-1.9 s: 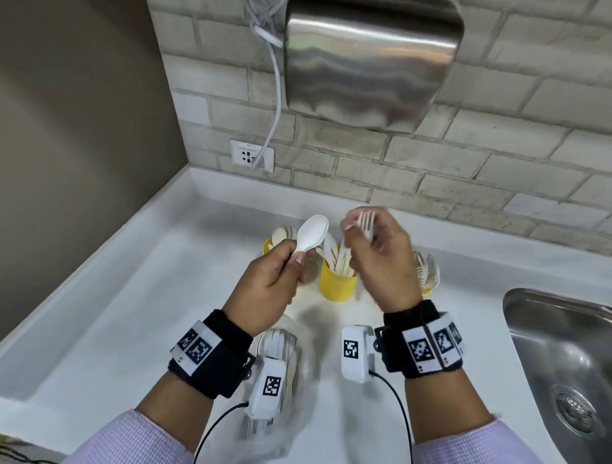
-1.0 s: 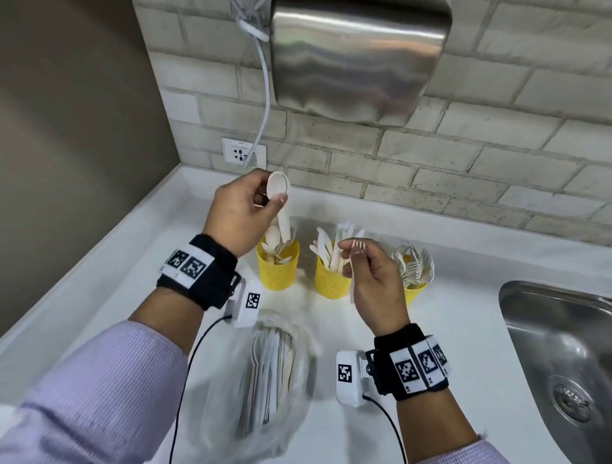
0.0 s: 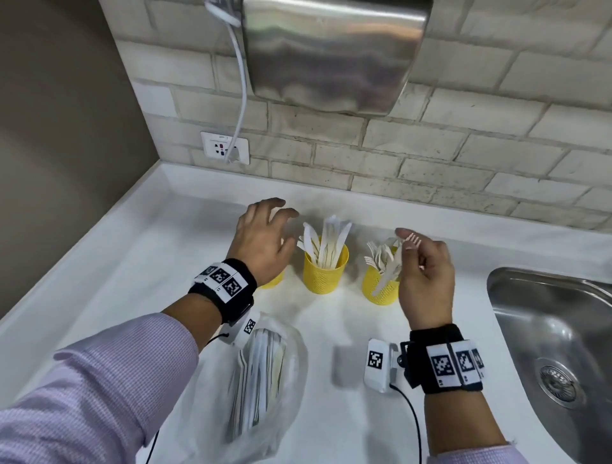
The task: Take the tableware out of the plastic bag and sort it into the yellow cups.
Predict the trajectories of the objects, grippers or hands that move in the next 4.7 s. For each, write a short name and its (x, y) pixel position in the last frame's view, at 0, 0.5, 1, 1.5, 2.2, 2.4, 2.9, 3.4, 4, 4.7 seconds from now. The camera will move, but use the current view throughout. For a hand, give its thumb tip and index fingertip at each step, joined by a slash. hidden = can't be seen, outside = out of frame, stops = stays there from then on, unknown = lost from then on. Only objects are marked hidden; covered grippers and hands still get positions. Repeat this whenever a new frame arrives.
white plastic fork: (395, 265) (444, 243) (418, 259) (409, 259) hidden hidden hidden hidden hidden hidden
yellow cup of forks: (381, 285) (381, 285) (395, 285) (393, 285) (388, 283) (384, 283) (381, 285) (382, 287) stops
left hand: (289, 238)/(292, 219) (364, 287)/(370, 277) (366, 289)/(384, 274) (368, 287)/(387, 276) (369, 277)/(381, 269) (337, 270)/(345, 259) (323, 270)/(338, 266) (325, 266)/(338, 263) (273, 337)/(281, 327) (244, 385)/(234, 382)
right hand: (410, 242)/(398, 228) (477, 229)/(469, 216) (436, 246)/(425, 236) (421, 252)/(413, 238) (394, 268)/(413, 240) (382, 285)/(418, 238) (379, 282)/(415, 244) (381, 284)/(415, 245) (333, 327)/(332, 288) (276, 401)/(272, 403)

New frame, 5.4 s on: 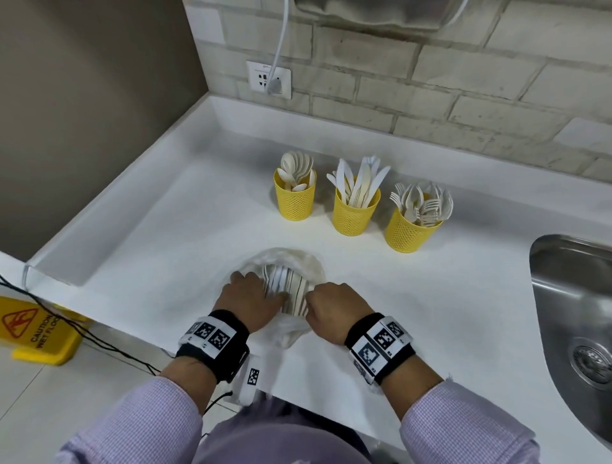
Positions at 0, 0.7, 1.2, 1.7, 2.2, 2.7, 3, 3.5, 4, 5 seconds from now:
clear plastic bag: (281, 295) (283, 281) (288, 280) (290, 284) (292, 283) (298, 268) (317, 264) (312, 282) (317, 280) (315, 294)
bundle of mixed plastic cutlery: (284, 289) (287, 277) (287, 270) (288, 281) (290, 279) (299, 272) (307, 274) (294, 248) (293, 241) (264, 190)
left hand: (287, 291)/(255, 288) (299, 302)/(259, 273) (299, 291)/(274, 273) (298, 304)/(296, 289) (298, 304)/(296, 290) (298, 294)/(284, 270) (300, 295)/(295, 263) (300, 272)/(288, 244) (299, 267)/(288, 246) (295, 205)/(286, 190)
right hand: (311, 307)/(319, 313) (307, 306)/(307, 311) (307, 290)/(298, 286) (303, 284)/(300, 282) (300, 285)/(300, 289) (322, 244)/(321, 248) (345, 236)/(347, 245) (352, 268)/(351, 278) (353, 259)/(359, 249) (338, 275)/(337, 274)

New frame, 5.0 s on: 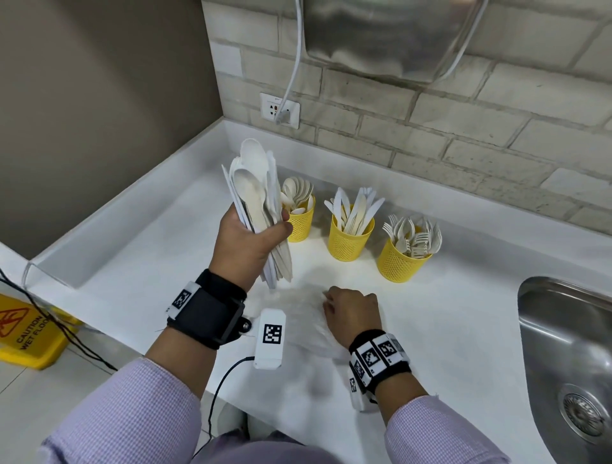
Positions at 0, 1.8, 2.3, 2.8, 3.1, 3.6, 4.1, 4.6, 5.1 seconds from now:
clear plastic bag: (304, 316) (312, 301) stops
bundle of mixed plastic cutlery: (258, 212) (339, 244) (298, 217) (284, 217) (298, 225) (296, 221) (301, 218) (294, 213) (298, 216)
left hand: (289, 228)/(282, 213) (332, 239)/(334, 203) (314, 230)/(324, 214) (288, 209)/(295, 210) (302, 210)/(308, 199) (306, 249)/(309, 238) (308, 248)/(307, 233) (301, 242)/(304, 227) (303, 238)/(301, 224)
right hand: (327, 299)/(327, 297) (375, 237)/(368, 232) (363, 223)/(349, 202) (326, 228)/(320, 198) (319, 231)/(312, 198) (315, 225)/(301, 198) (315, 219)/(306, 196) (331, 203)/(326, 195) (341, 190)/(336, 193)

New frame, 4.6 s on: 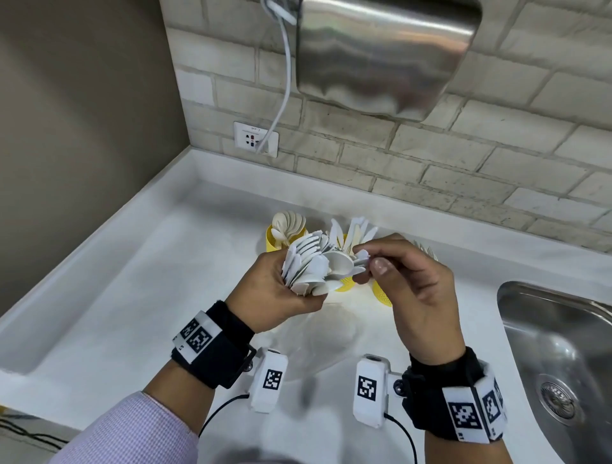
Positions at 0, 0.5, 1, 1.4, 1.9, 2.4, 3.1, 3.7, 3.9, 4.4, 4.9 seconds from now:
bundle of mixed plastic cutlery: (318, 266) (314, 264) (298, 257) (291, 260) (297, 265) (299, 265) (305, 272) (305, 272) (306, 273) (315, 275) (334, 283)
bunch of plastic knives: hidden (365, 251) (349, 248) (425, 228) (373, 258) (375, 253) (390, 257) (380, 253) (372, 251) (459, 231) (425, 256)
left hand: (320, 291)/(321, 274) (323, 287)/(318, 272) (316, 283)/(319, 274) (313, 286)/(317, 279) (322, 296)/(325, 286) (324, 299)/(326, 288) (329, 309)/(334, 301) (330, 305)/(333, 295) (331, 306)/(335, 297) (337, 309)/(342, 304) (358, 316)/(364, 309)
right hand: (373, 261)/(364, 250) (378, 245)/(374, 248) (367, 232)/(368, 250) (461, 203)/(441, 213) (357, 226)/(349, 219) (367, 223)/(347, 213) (358, 237)/(352, 247) (363, 230)/(350, 218) (362, 225)/(342, 232) (500, 190)/(465, 202) (382, 257)/(390, 263)

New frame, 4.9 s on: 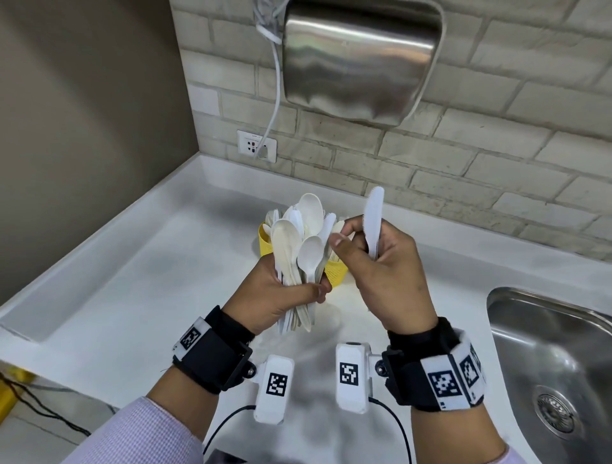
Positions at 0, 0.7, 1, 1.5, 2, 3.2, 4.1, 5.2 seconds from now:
bundle of mixed plastic cutlery: (298, 260) (330, 259) (337, 244) (328, 250) (338, 256) (333, 242) (348, 255) (343, 245)
bunch of plastic knives: (373, 234) (403, 243) (425, 218) (410, 214) (407, 217) (450, 235) (433, 215) (432, 221)
left hand: (320, 291)/(323, 284) (354, 288)/(358, 278) (355, 272)/(361, 260) (351, 278)/(352, 266) (358, 282)/(360, 277) (362, 268)/(364, 250) (365, 280)/(374, 271) (361, 266)/(355, 268)
right hand: (337, 236)/(342, 240) (383, 224)/(386, 237) (431, 199)/(423, 207) (390, 203)/(386, 213) (375, 215)/(376, 217) (464, 212)/(452, 215) (409, 211)/(415, 217) (388, 223)/(397, 224)

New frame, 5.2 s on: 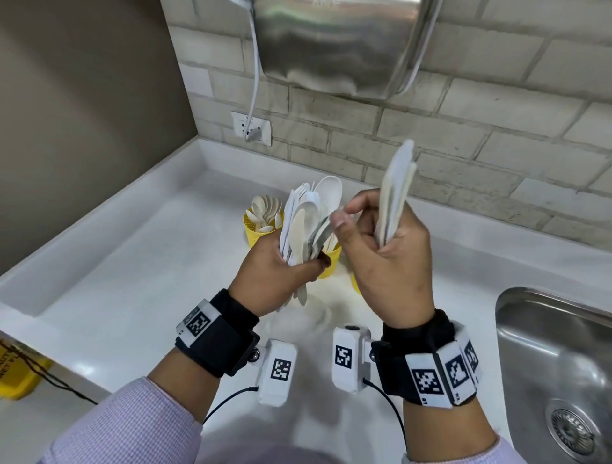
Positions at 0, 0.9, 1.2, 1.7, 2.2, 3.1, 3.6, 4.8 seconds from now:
bundle of mixed plastic cutlery: (306, 234) (313, 236) (313, 235) (312, 244) (312, 246) (313, 234) (313, 235) (323, 234)
bunch of plastic knives: (392, 210) (390, 214) (374, 211) (380, 206) (440, 207) (399, 192) (366, 206) (414, 197)
left hand: (325, 259)/(318, 261) (325, 262)/(316, 255) (330, 263)/(323, 250) (332, 278)/(323, 274) (338, 275)/(326, 271) (330, 258)/(321, 225) (326, 261)/(312, 234) (331, 262)/(315, 237)
right hand: (341, 212)/(351, 213) (343, 216)/(345, 216) (332, 216)/(343, 206) (356, 205)/(354, 187) (435, 189)/(428, 187) (358, 199)/(362, 203) (333, 222)/(340, 220) (376, 196)/(379, 198)

